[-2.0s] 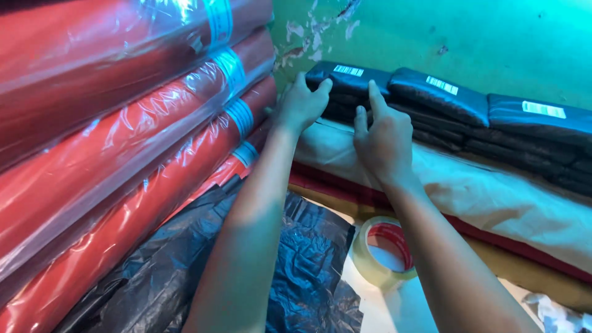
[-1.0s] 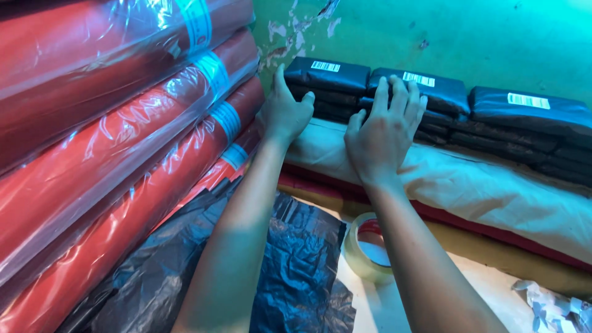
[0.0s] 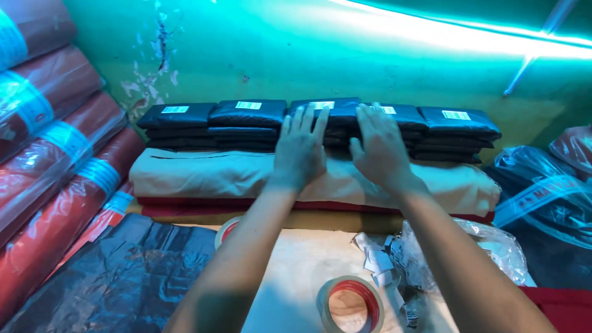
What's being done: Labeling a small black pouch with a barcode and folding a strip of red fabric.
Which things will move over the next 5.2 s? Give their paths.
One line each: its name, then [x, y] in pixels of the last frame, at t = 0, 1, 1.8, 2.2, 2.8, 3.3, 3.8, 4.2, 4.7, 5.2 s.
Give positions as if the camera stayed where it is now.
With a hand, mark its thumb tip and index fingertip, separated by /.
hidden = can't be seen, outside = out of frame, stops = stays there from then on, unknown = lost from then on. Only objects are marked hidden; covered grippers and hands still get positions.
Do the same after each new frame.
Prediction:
clear tape roll with red core: [351, 307] [351, 307] [351, 307] [351, 307] [345, 302] [351, 297] [328, 332] outside outside outside
left hand: [320, 148]/[328, 109] [130, 115]/[114, 105] [157, 134]/[139, 119] [141, 156]/[123, 134] outside/[314, 317] outside/[312, 328] outside/[303, 325] outside outside outside
right hand: [353, 142]/[355, 111] [339, 158]/[340, 114] [336, 148]/[339, 112] [341, 149]/[347, 111] outside/[345, 298] outside outside outside outside outside

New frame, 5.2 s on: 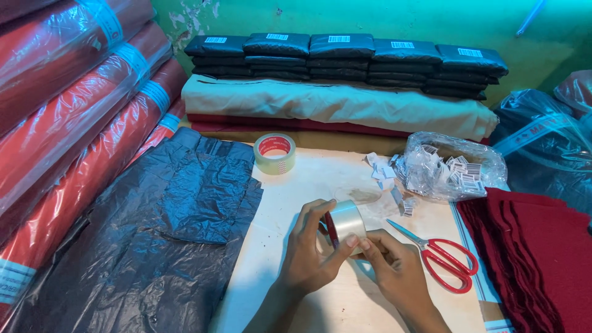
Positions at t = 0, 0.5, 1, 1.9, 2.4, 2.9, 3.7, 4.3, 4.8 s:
clear tape roll with red core: [345, 225] [346, 230] [346, 238] [351, 241] [349, 247] [345, 242] [316, 229] [313, 220] [313, 220]
left hand: [354, 240]/[336, 204] [356, 238]/[338, 209] [348, 234]/[337, 214] [362, 249]/[349, 215] [338, 225]/[352, 224] [329, 226]/[339, 211] [345, 243]/[332, 199] [346, 244]/[351, 236] [356, 246]/[355, 237]
right hand: [362, 242]/[352, 242] [365, 238]/[361, 256] [370, 234]/[357, 257] [368, 233]/[369, 264] [362, 240]/[355, 267] [382, 230]/[361, 248] [364, 256]/[367, 241] [371, 245]/[358, 235] [366, 244]/[359, 236]

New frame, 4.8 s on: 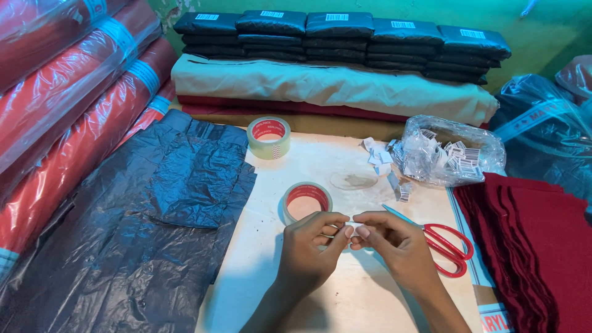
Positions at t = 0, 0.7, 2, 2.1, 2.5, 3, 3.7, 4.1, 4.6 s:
clear tape roll with red core: [307, 203] [307, 203] [307, 203] [307, 203] [306, 207] [272, 131] [269, 119] stops
small white label paper: [353, 227] [354, 232] [354, 223] [365, 217] [357, 221] [346, 228] [353, 207] [386, 182] [406, 190]
left hand: [350, 230]/[349, 222] [351, 231]/[351, 228] [343, 227]/[345, 220] [336, 221]/[336, 213] [326, 230]/[306, 185] [294, 148]/[259, 111] [294, 137]/[254, 102] [352, 189]/[362, 175] [369, 216]/[377, 203]
right hand: [361, 229]/[354, 221] [361, 230]/[353, 230] [360, 227]/[357, 227] [368, 222]/[365, 218] [364, 224]/[362, 223] [353, 227]/[350, 232] [360, 218]/[356, 207] [394, 203]/[390, 185] [413, 211]/[408, 203]

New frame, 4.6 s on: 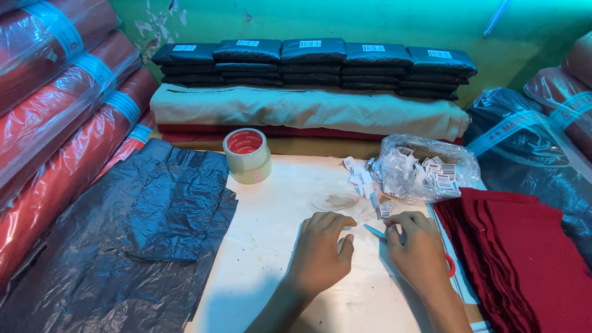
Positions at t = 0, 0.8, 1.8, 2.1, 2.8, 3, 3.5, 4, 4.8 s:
red-handled scissors: [444, 263] [444, 263] [407, 275] [406, 266] [401, 250] [401, 236] [412, 248] stops
small black plastic sheet: [176, 215] [176, 215] [176, 215] [176, 215] [176, 215] [176, 215] [176, 215] [184, 236] [225, 242]
left hand: [348, 239]/[355, 226] [369, 203]/[361, 178] [354, 227]/[357, 209] [368, 271]/[372, 255] [359, 264]/[368, 257] [325, 273]/[329, 257] outside [175, 316]/[175, 290] [220, 287]/[224, 281]
right hand: [393, 230]/[388, 222] [378, 233]/[374, 216] [382, 238]/[384, 230] [401, 225]/[403, 218] [406, 232]/[401, 219] [394, 232]/[391, 216] [295, 297]/[282, 284] [278, 324]/[269, 318] [314, 281]/[304, 284]

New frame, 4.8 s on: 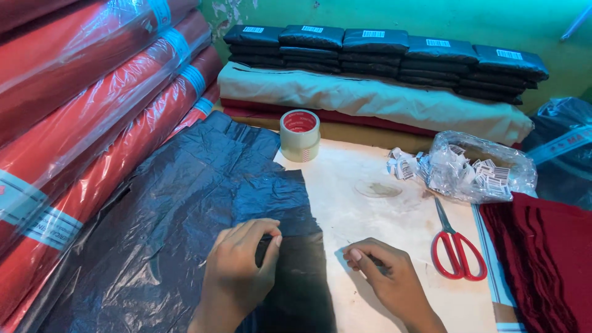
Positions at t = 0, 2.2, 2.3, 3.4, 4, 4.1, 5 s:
small black plastic sheet: [273, 208] [363, 255] [355, 246] [321, 246] [311, 248] [312, 245] [292, 249]
left hand: [276, 238]/[279, 235] [343, 294]/[343, 282] [340, 269]/[339, 267] [347, 267]/[332, 226] [299, 257]/[265, 223] [298, 256]/[265, 221] [406, 302]/[392, 258]
right hand: [354, 252]/[343, 255] [363, 322]/[358, 307] [361, 287]/[356, 275] [359, 273]/[355, 231] [359, 273]/[357, 230] [360, 273]/[357, 230] [426, 279]/[429, 238]

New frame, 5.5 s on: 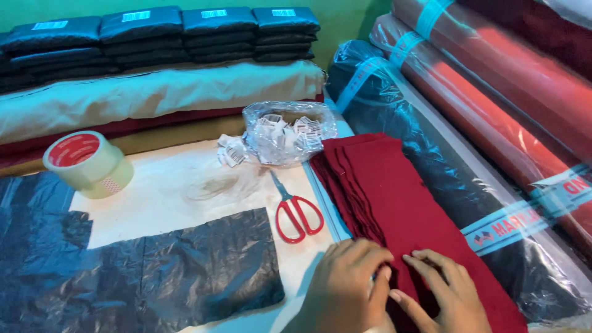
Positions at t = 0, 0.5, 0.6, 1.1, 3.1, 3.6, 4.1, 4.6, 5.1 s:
small black plastic sheet: [143, 282] [143, 282] [143, 282] [143, 282] [143, 282] [143, 282] [143, 282] [172, 280] [149, 277]
red fabric strip: [416, 227] [427, 227] [426, 225] [437, 211] [189, 276] [178, 272] [189, 263] [164, 278] [159, 276]
left hand: [385, 270]/[389, 257] [362, 157]/[355, 143] [363, 157]/[358, 144] [394, 149]/[395, 136] [180, 238]/[186, 212] [163, 235]/[174, 209] [166, 238]/[174, 210] [130, 269]/[125, 248] [102, 266]/[95, 255]
right hand: [396, 296]/[407, 256] [392, 289]/[406, 254] [391, 290]/[405, 254] [436, 269]/[469, 238] unknown

